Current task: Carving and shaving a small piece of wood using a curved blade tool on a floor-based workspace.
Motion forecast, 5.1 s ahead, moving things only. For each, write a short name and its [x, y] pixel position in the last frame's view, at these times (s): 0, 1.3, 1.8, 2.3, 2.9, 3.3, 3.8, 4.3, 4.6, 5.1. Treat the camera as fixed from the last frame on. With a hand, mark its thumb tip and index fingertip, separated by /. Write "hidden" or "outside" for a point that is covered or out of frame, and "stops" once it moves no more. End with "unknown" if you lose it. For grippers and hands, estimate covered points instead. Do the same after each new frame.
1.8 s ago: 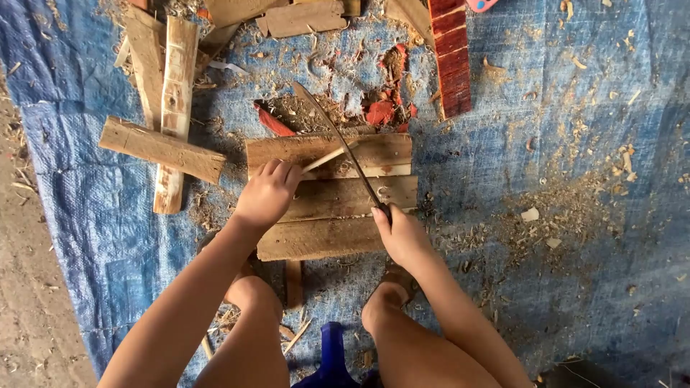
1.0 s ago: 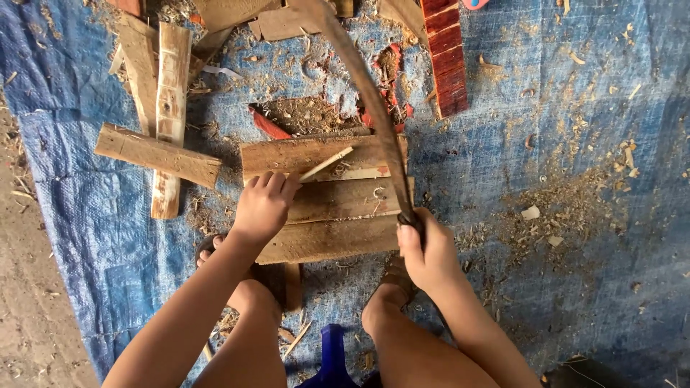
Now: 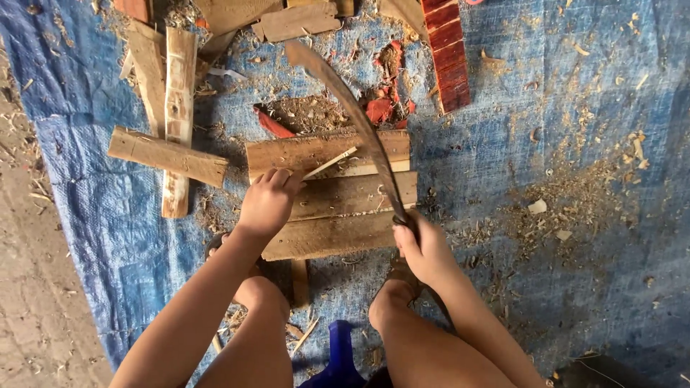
curved billhook blade with long dark handle: [391, 189] [373, 185] [373, 195] [371, 191] [372, 185] [375, 195] [373, 193] [379, 184] [373, 183] [401, 171]
right hand: [398, 223]/[394, 232] [385, 209]/[396, 227] [381, 205]/[379, 233] [375, 211]/[389, 222] [382, 215]/[385, 236] [390, 226]/[398, 243] [384, 213]/[380, 240] [387, 213]/[401, 232] [385, 204]/[383, 231] [403, 206]/[397, 227]

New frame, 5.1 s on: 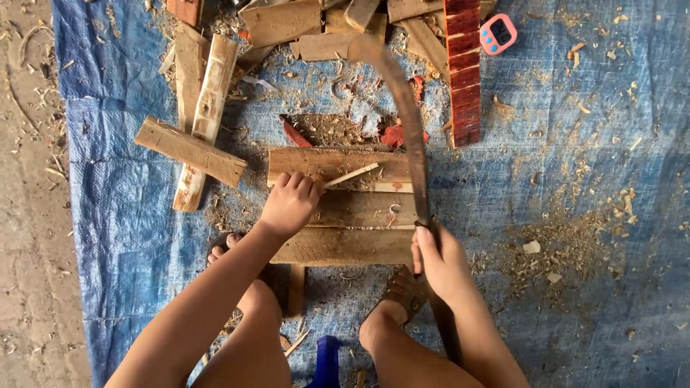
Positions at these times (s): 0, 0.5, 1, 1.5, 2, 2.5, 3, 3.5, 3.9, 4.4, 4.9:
curved billhook blade with long dark handle: [420, 194] [386, 200] [419, 196] [383, 205] [382, 197] [382, 199] [378, 198] [369, 199] [380, 195] [369, 199] [397, 192]
small thin pale wood piece: [346, 178] [344, 180] [348, 177] [346, 180] [342, 174] [336, 175] [320, 166] stops
left hand: [315, 188]/[315, 188] [320, 189]/[316, 190] [319, 188]/[315, 188] [320, 191]/[317, 190] [321, 190]/[313, 190] [308, 189]/[305, 190] [295, 180]/[293, 176] [299, 180]/[293, 178] [301, 180]/[293, 178] [301, 180]/[292, 176] [298, 183]/[289, 183]
right hand: [419, 227]/[411, 246] [390, 225]/[391, 250] [416, 227]/[409, 246] [389, 229]/[400, 245] [386, 220]/[407, 220] [385, 219]/[400, 217] [384, 233]/[384, 218] [375, 230]/[383, 217] [391, 229]/[388, 223] [378, 219]/[373, 238] [403, 228]/[398, 234]

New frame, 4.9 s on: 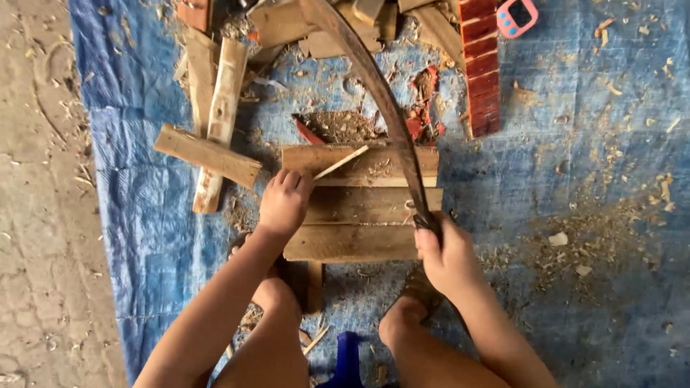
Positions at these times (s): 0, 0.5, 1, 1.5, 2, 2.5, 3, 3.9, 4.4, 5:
curved billhook blade with long dark handle: [415, 189] [388, 193] [413, 185] [387, 198] [396, 195] [390, 201] [391, 197] [388, 200] [388, 197] [414, 192]
right hand: [421, 227]/[417, 231] [399, 217]/[396, 238] [415, 215]/[411, 231] [396, 219]/[398, 241] [403, 215]/[393, 234] [396, 221]/[403, 239] [398, 214]/[391, 233] [392, 222]/[406, 233] [395, 222]/[405, 238] [414, 224]/[421, 231]

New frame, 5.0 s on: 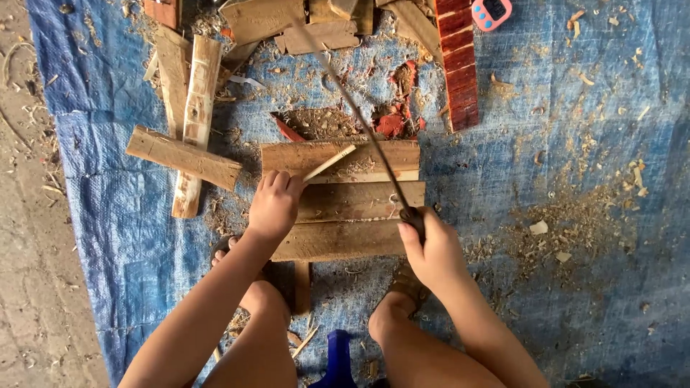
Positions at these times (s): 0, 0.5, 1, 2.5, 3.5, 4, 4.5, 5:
curved billhook blade with long dark handle: [398, 189] [373, 194] [408, 187] [374, 195] [370, 196] [370, 187] [378, 186] [366, 186]
small thin pale wood piece: [327, 165] [325, 169] [324, 163] [326, 171] [325, 169] [325, 165] [329, 168] [307, 159]
left hand: [306, 184]/[297, 185] [306, 186]/[299, 185] [306, 185]/[296, 184] [301, 186]/[298, 185] [304, 186]/[302, 181] [310, 184]/[302, 184] [299, 189]/[297, 187] [283, 178]/[279, 178]
right hand: [400, 221]/[407, 228] [381, 219]/[391, 238] [407, 220]/[406, 233] [383, 215]/[382, 238] [375, 218]/[384, 235] [377, 212]/[400, 208] [381, 207]/[390, 207] [379, 217]/[388, 201]

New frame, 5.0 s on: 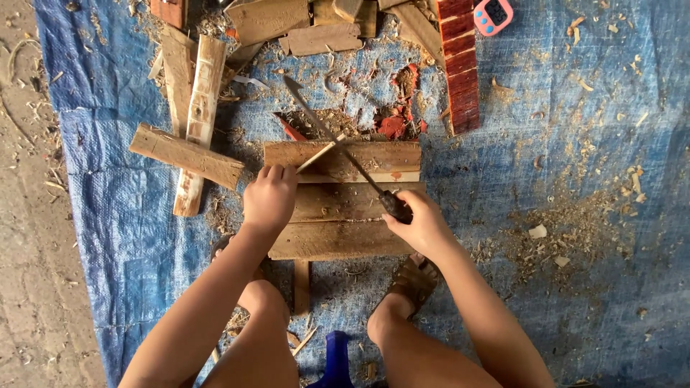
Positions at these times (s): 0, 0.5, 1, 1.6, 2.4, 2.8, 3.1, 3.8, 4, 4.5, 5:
curved billhook blade with long dark handle: [374, 185] [372, 190] [373, 188] [386, 190] [383, 197] [377, 202] [376, 204] [378, 202] [370, 205] [376, 198] [376, 203]
right hand: [386, 215]/[395, 200] [384, 205]/[386, 184] [398, 215]/[421, 180] [407, 227]/[423, 210] [394, 231]/[406, 240] [386, 231]/[402, 240] [390, 230]/[397, 248] [381, 236]/[401, 237] [375, 234]/[397, 237] [382, 229]/[395, 237] [382, 232]/[402, 238]

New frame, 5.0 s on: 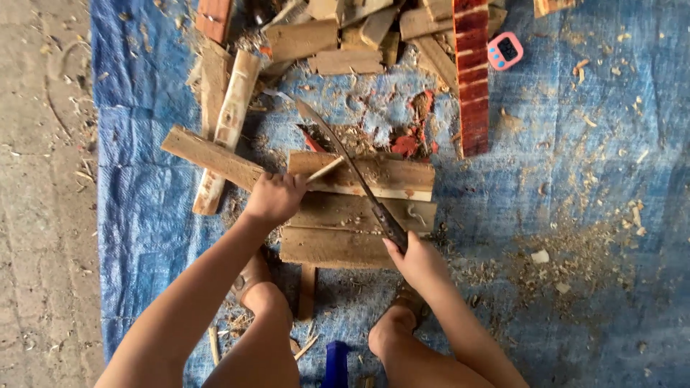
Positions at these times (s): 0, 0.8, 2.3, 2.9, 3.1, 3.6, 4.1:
curved billhook blade with long dark handle: [383, 214] [403, 210] [378, 220] [414, 207] [409, 206] [382, 219] [414, 203]
left hand: [293, 186]/[293, 186] [296, 186]/[294, 188] [298, 191]/[298, 194] [306, 192]/[301, 197] stops
right hand: [388, 242]/[406, 251] [405, 244]/[413, 253] [385, 248]/[399, 262] [408, 241]/[422, 240] [399, 239]/[414, 235] [393, 234]/[388, 258] [407, 236]/[414, 234]

